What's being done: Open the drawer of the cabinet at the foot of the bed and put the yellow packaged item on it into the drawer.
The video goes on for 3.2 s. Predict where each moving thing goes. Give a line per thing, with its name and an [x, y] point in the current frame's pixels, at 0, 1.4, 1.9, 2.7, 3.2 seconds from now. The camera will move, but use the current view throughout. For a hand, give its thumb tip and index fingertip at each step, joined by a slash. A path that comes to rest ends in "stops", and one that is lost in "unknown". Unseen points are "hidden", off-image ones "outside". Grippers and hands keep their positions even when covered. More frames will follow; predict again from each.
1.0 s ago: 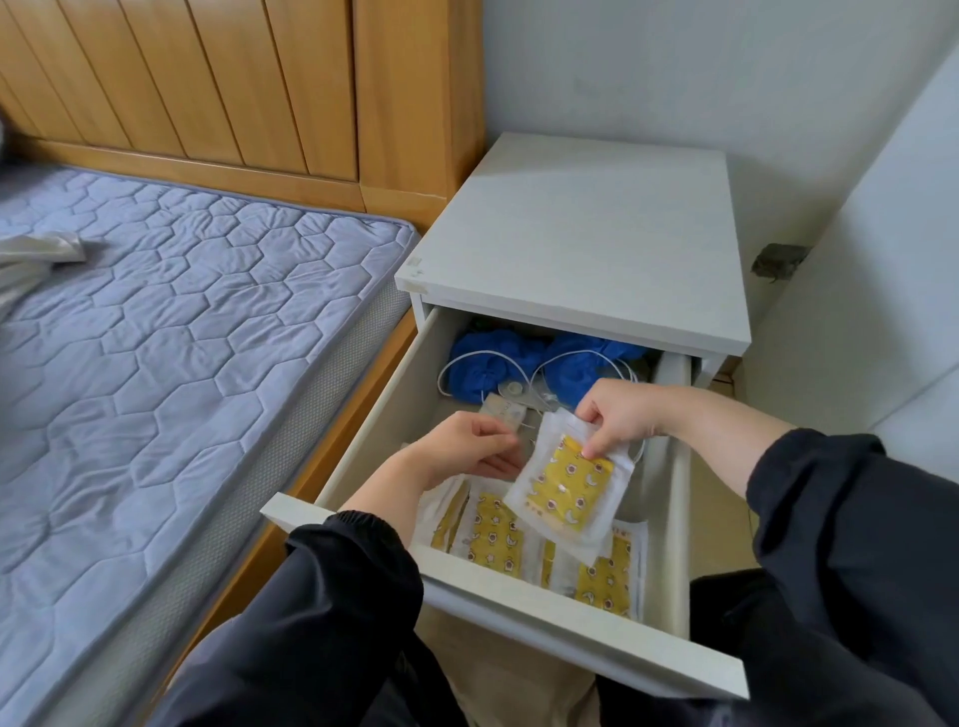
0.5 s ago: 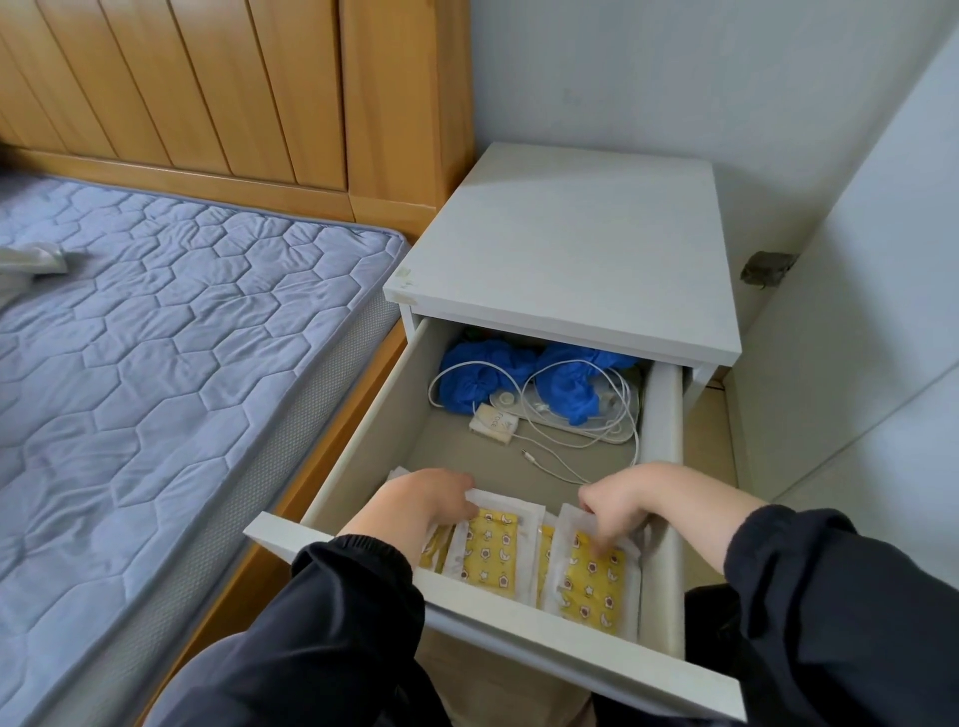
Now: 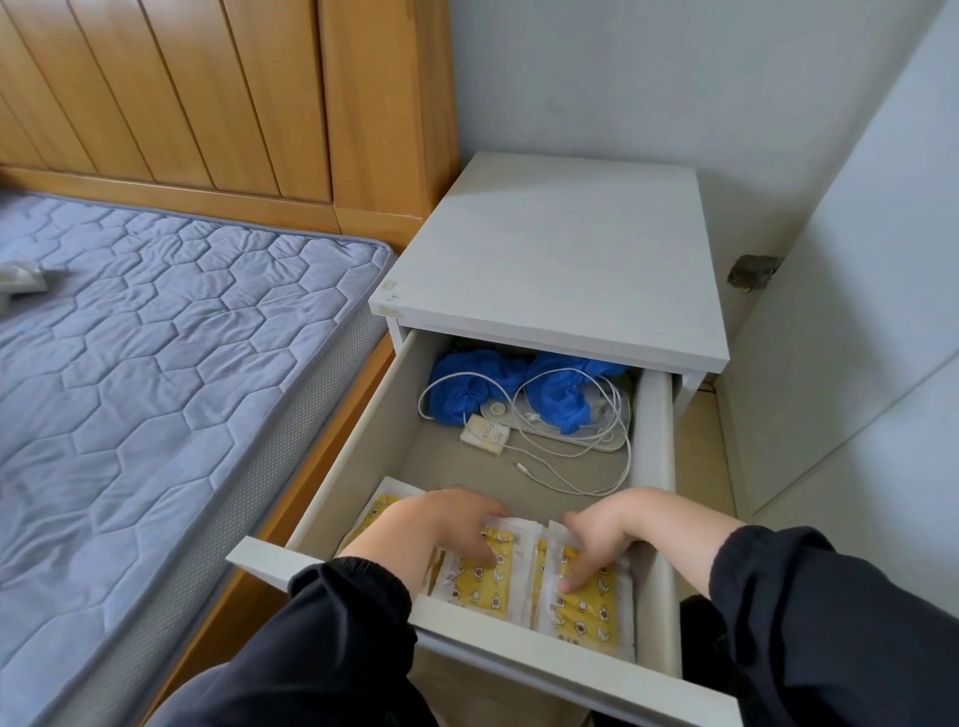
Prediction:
white cabinet drawer: [477, 607] [504, 576] [513, 496] [532, 410] [531, 397]
left hand: [497, 558]/[509, 507] [540, 594]/[534, 563] [559, 473]/[549, 472] [580, 378]/[572, 293] [570, 371]/[559, 307]
right hand: [554, 587]/[564, 526] [579, 613]/[581, 589] [598, 484]/[603, 495] [608, 391]/[629, 313] [635, 412]/[632, 338]

